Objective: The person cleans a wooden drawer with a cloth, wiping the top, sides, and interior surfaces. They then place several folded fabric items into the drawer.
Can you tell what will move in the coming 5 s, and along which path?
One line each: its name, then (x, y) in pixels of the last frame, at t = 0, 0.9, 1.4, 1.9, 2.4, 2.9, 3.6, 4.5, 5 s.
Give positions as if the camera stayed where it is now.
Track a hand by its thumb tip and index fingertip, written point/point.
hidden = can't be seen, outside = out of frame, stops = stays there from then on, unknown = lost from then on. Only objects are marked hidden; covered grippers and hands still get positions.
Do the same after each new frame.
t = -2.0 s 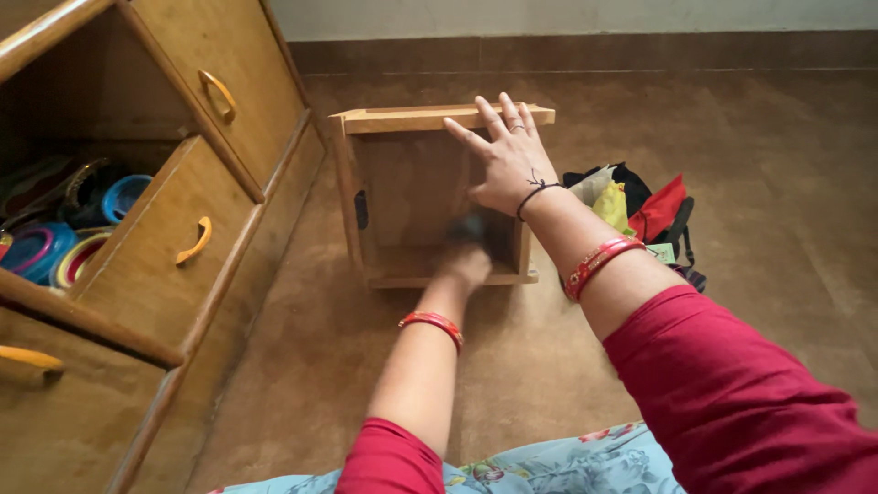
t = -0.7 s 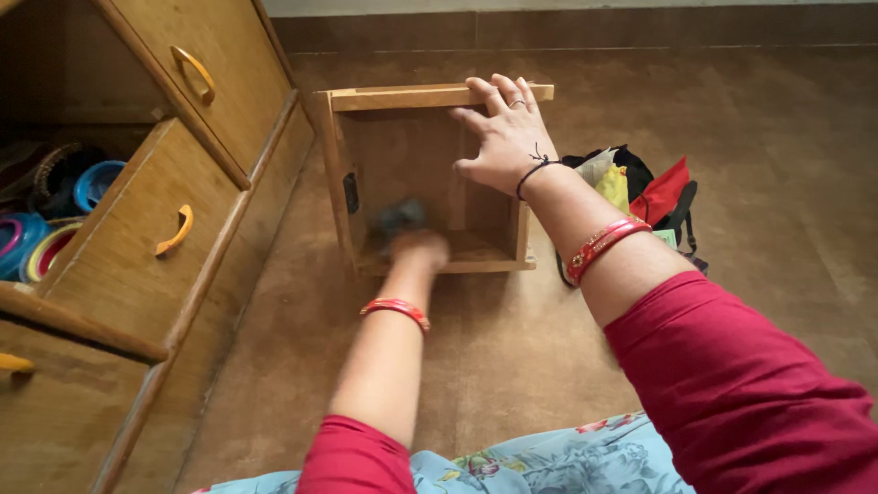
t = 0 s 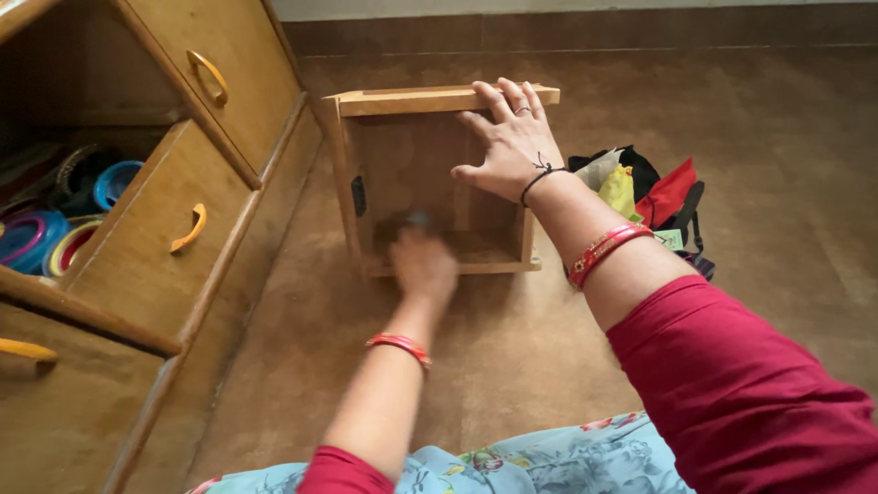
blue-grey cleaning cloth: (414, 222) (485, 222) (391, 221) (498, 217) (476, 258) (475, 237) (389, 198) (363, 172) (364, 183)
left hand: (439, 248)/(429, 240) (508, 232)/(499, 240) (426, 237)/(418, 240) (502, 230)/(504, 225) (467, 254)/(469, 251) (487, 246)/(488, 245) (394, 244)/(392, 231) (391, 214)/(385, 196) (391, 220)/(385, 206)

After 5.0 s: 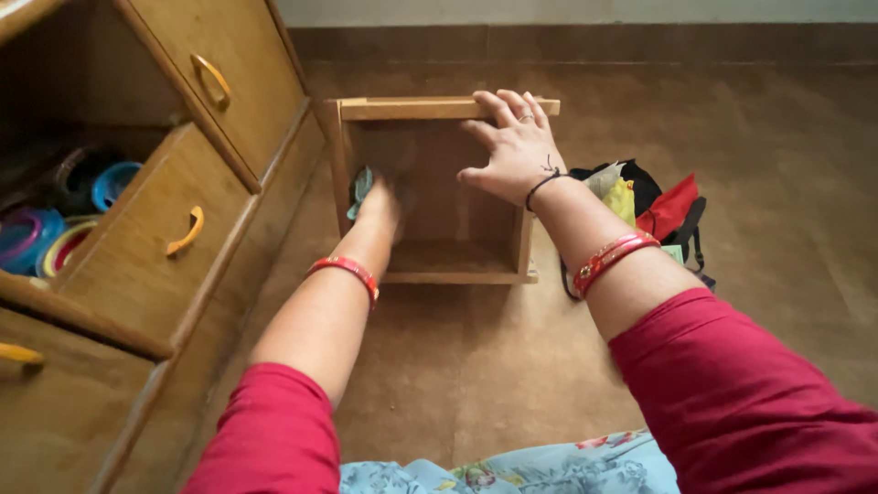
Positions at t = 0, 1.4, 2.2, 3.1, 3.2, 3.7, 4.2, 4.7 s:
blue-grey cleaning cloth: (362, 189) (368, 153) (342, 143) (367, 221) (365, 214) (378, 215) (413, 156) (520, 205)
left hand: (389, 226)/(384, 212) (389, 196)/(385, 191) (382, 171)/(373, 164) (405, 248)/(401, 234) (402, 240)/(399, 227) (400, 241)/(395, 239) (398, 144)/(403, 139) (511, 206)/(505, 220)
right hand: (459, 179)/(463, 125) (460, 182)/(462, 128) (464, 176)/(463, 133) (463, 176)/(462, 136) (462, 176)/(461, 136) (466, 173)/(462, 135) (467, 135)/(466, 116) (467, 146)/(467, 99)

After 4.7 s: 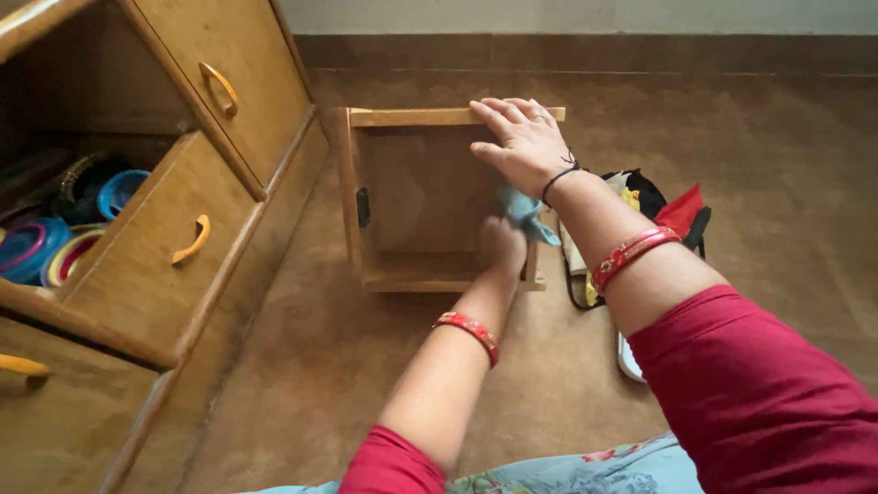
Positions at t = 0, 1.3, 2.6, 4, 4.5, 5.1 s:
wooden drawer: (444, 199) (437, 194) (445, 195) (442, 195) (447, 185) (451, 160)
blue-grey cleaning cloth: (523, 211) (510, 217) (528, 256) (351, 194) (353, 181) (368, 167)
left hand: (514, 212)/(507, 226) (478, 151)/(499, 135) (535, 285)/(545, 261) (367, 196)/(327, 173) (369, 191)/(333, 156) (370, 181)/(367, 154)
right hand: (473, 150)/(475, 102) (472, 164)/(471, 98) (465, 139)/(479, 95) (494, 165)/(483, 95) (528, 223)/(520, 150) (527, 200)/(508, 161)

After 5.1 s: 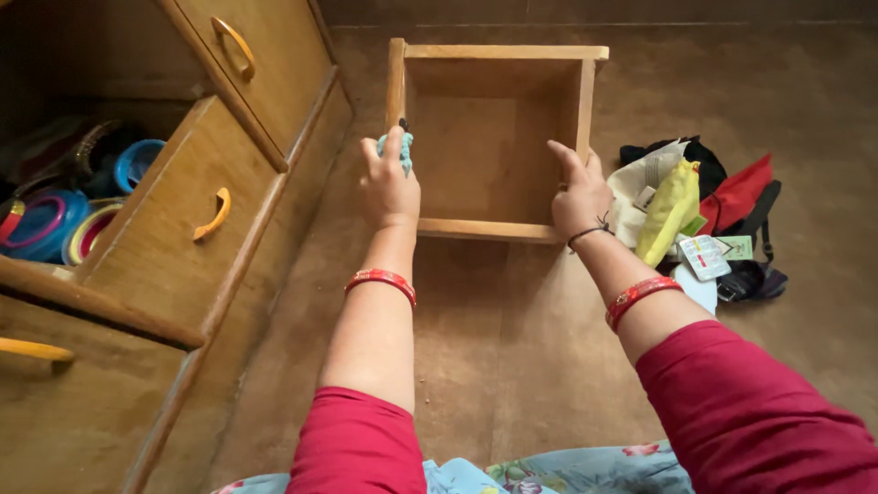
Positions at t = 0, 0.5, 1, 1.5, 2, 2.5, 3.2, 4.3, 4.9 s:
wooden drawer: (491, 143) (496, 156) (494, 169) (492, 185) (490, 213) stops
blue-grey cleaning cloth: (402, 148) (415, 138) (417, 143) (413, 158) (387, 177) (397, 190) (445, 195) (575, 394) (575, 394)
folded yellow fabric bag: (668, 210) (668, 210) (668, 210) (668, 210) (668, 210) (668, 210) (668, 210) (692, 231) (679, 200)
left hand: (403, 163)/(401, 135) (407, 152)/(415, 125) (411, 154)/(412, 135) (416, 168)/(408, 155) (418, 181)/(417, 168) (427, 197)/(429, 193) (476, 204)/(478, 192) (683, 256)/(661, 259) (670, 237)/(646, 194)
right hand: (572, 186)/(553, 143) (572, 178)/(548, 163) (572, 182)/(549, 168) (564, 187)/(552, 186) (568, 207)/(560, 209) (563, 220)/(556, 205) (559, 229)/(566, 191) (675, 236)/(709, 199) (678, 229)/(700, 206)

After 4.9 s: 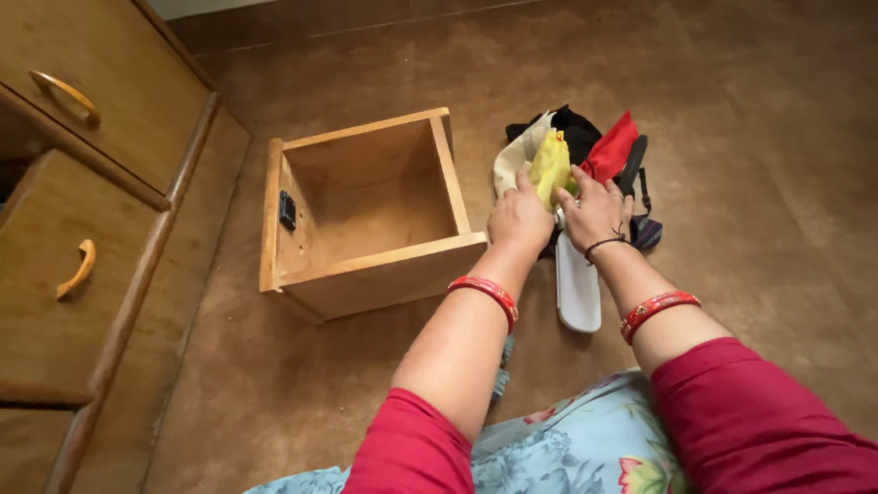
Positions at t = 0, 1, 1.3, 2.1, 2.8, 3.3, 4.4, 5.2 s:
folded yellow fabric bag: (550, 167) (397, 162) (398, 210) (377, 225) stops
folded white fabric bag: (519, 156) (519, 156) (519, 156) (519, 156) (515, 150) (548, 113) (371, 188) (408, 206)
bunch of cards and small packets: (584, 217) (584, 217) (584, 217) (538, 180) (532, 178) (567, 223) (606, 205) (564, 201)
left hand: (546, 203)/(520, 167) (380, 172)/(389, 148) (388, 197)/(401, 179) (499, 175)/(506, 166) (515, 178)/(506, 180) (564, 130)/(554, 123) (423, 163)/(417, 161) (536, 191)/(512, 161)
right hand: (558, 194)/(576, 168) (440, 199)/(435, 139) (440, 220)/(425, 180) (539, 196)/(562, 156) (533, 194)/(551, 182) (557, 149)/(543, 147) (510, 210)/(524, 166) (559, 217)/(576, 194)

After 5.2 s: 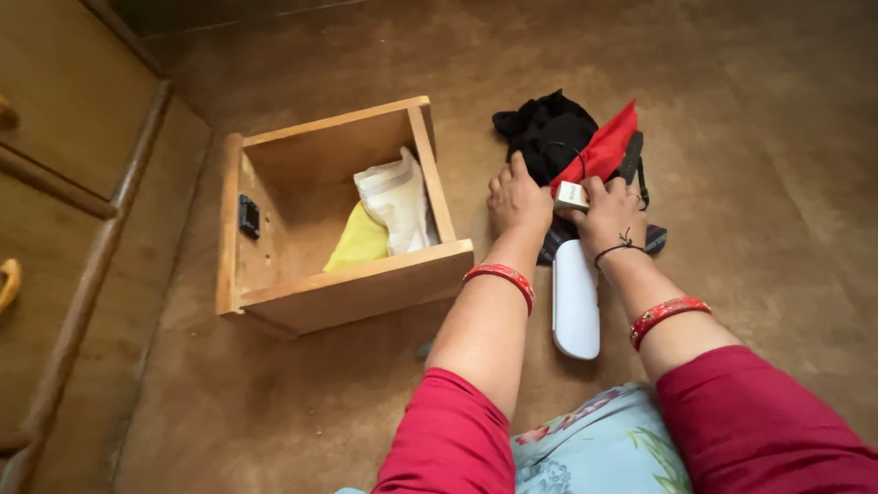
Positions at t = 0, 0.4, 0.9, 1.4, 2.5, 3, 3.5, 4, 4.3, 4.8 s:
bunch of cards and small packets: (572, 196) (592, 169) (594, 175) (593, 156) (247, 302) outside stops
dark purple patterned fabric: (652, 239) (652, 239) (657, 238) (571, 252) (406, 242) (443, 237) (411, 225) (379, 281) (335, 268) (335, 268)
black strap wristwatch: (631, 158) (631, 158) (640, 162) (617, 235) (533, 260) stops
left hand: (542, 186)/(516, 153) (568, 174)/(564, 161) (548, 216)/(544, 213) (609, 145)/(600, 135) (403, 202)/(399, 163) (424, 199)/(417, 185) (419, 196)/(423, 185) (385, 199)/(392, 194) (481, 204)/(458, 169) (386, 173)/(388, 173)
right hand: (567, 213)/(585, 189) (581, 182)/(605, 171) (578, 187)/(604, 166) (590, 154)/(574, 153) (429, 155)/(427, 183) (494, 167)/(477, 152) (460, 186)/(473, 184) (511, 206)/(513, 173) (510, 219)/(507, 177) (515, 218)/(517, 184)

